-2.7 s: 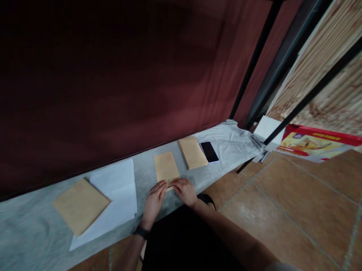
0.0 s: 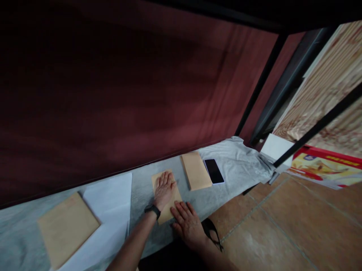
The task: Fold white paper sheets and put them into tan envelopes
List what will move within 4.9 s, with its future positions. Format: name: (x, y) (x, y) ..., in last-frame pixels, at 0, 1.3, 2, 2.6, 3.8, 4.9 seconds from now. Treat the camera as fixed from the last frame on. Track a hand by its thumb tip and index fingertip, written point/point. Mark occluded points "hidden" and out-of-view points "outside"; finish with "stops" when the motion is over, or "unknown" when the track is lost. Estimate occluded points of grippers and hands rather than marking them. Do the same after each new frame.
tan envelope: (167, 196) (167, 195) (163, 194) (163, 205) (152, 197) (167, 196)
left hand: (174, 183)/(172, 175) (173, 227)/(174, 210) (165, 217)/(169, 204) (143, 215)/(147, 215) (156, 217)/(155, 221) (171, 215)/(174, 199)
right hand: (173, 227)/(171, 210) (181, 213)/(178, 200) (178, 204)/(177, 197) (188, 197)/(186, 195) (169, 208)/(171, 202) (178, 227)/(173, 213)

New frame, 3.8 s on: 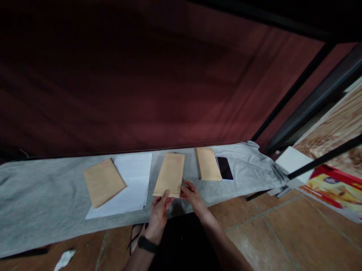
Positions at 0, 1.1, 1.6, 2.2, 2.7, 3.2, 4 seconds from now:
tan envelope: (170, 175) (181, 177) (180, 179) (181, 179) (187, 170) (195, 173) hidden
left hand: (171, 191)/(169, 194) (182, 194)/(185, 182) (185, 172)/(184, 163) (173, 186)/(168, 180) (180, 180)/(178, 175) (190, 187)/(183, 178) (196, 183)/(195, 176)
right hand: (183, 186)/(184, 183) (187, 204)/(184, 192) (185, 204)/(183, 193) (183, 205)/(182, 192) (194, 186)/(190, 183) (197, 187)/(194, 194) unknown

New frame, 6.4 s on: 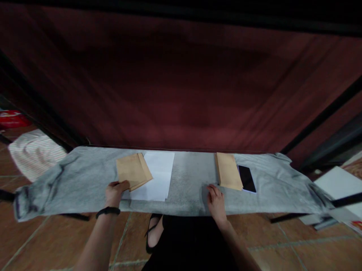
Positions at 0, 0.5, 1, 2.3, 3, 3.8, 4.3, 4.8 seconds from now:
white paper sheet: (154, 176) (154, 178) hidden (192, 194) (196, 176) (192, 185) (191, 191) (190, 192)
right hand: (209, 194)/(205, 187) (158, 209)/(158, 195) unknown

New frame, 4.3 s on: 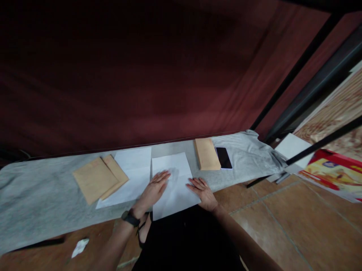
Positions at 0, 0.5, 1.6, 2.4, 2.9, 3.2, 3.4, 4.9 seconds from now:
white paper sheet: (174, 183) (174, 183) (173, 171) (172, 171) (173, 170) (174, 171) stops
left hand: (165, 185)/(172, 177) (173, 176)/(174, 168) (158, 185)/(157, 187) (158, 177)/(155, 170) (168, 174)/(167, 166) (175, 171)/(174, 164) (170, 171)/(168, 162) (178, 169)/(175, 161)
right hand: (192, 199)/(187, 186) (192, 200)/(187, 186) (192, 179)/(191, 179) (186, 173)/(186, 162) (174, 177)/(176, 167) (176, 176)/(176, 167) (182, 171)/(185, 163) (182, 169)/(187, 160)

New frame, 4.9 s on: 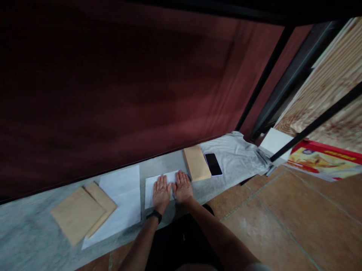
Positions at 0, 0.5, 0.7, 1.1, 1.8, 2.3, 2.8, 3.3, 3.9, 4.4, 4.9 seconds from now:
left hand: (169, 185)/(165, 177) (156, 190)/(148, 183) (155, 190)/(148, 183) (154, 191)/(147, 183) (153, 184)/(152, 185) (157, 192)/(153, 185) (153, 192)/(150, 180) (172, 190)/(171, 181) (165, 202)/(163, 190) (170, 210)/(171, 198) (171, 214)/(172, 201)
right hand: (174, 184)/(177, 173) (172, 184)/(175, 174) (163, 193)/(164, 180) (172, 194)/(175, 181) (164, 201)/(162, 185) (179, 181)/(179, 178) (182, 197)/(178, 187) (171, 198)/(171, 187) (177, 200)/(178, 187) (169, 198)/(167, 189) (165, 192)/(163, 183)

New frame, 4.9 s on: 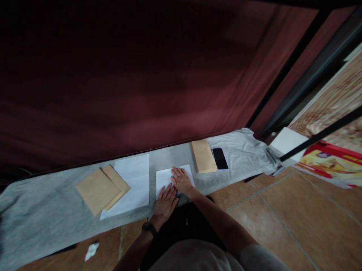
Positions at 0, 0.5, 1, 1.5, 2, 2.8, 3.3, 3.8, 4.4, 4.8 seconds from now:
white paper sheet: (175, 181) (175, 181) (175, 181) (175, 183) (177, 173) (173, 182) (174, 183) (174, 184) (174, 182) (173, 177)
left hand: (177, 199)/(179, 189) (177, 199)/(180, 187) (174, 178)/(175, 170) (172, 173)/(173, 170) (171, 166)/(169, 167) (158, 189)/(169, 181) (183, 180)/(186, 172) (176, 182)/(176, 173) (163, 200)/(167, 197) (163, 190)/(163, 192)
right hand: (172, 180)/(171, 171) (182, 200)/(179, 189) (182, 201)/(179, 191) (182, 200)/(179, 191) (191, 182)/(196, 170) (187, 198)/(180, 193) (186, 200)/(180, 195) (186, 200)/(180, 195) (186, 196)/(182, 192) (186, 184)/(185, 186)

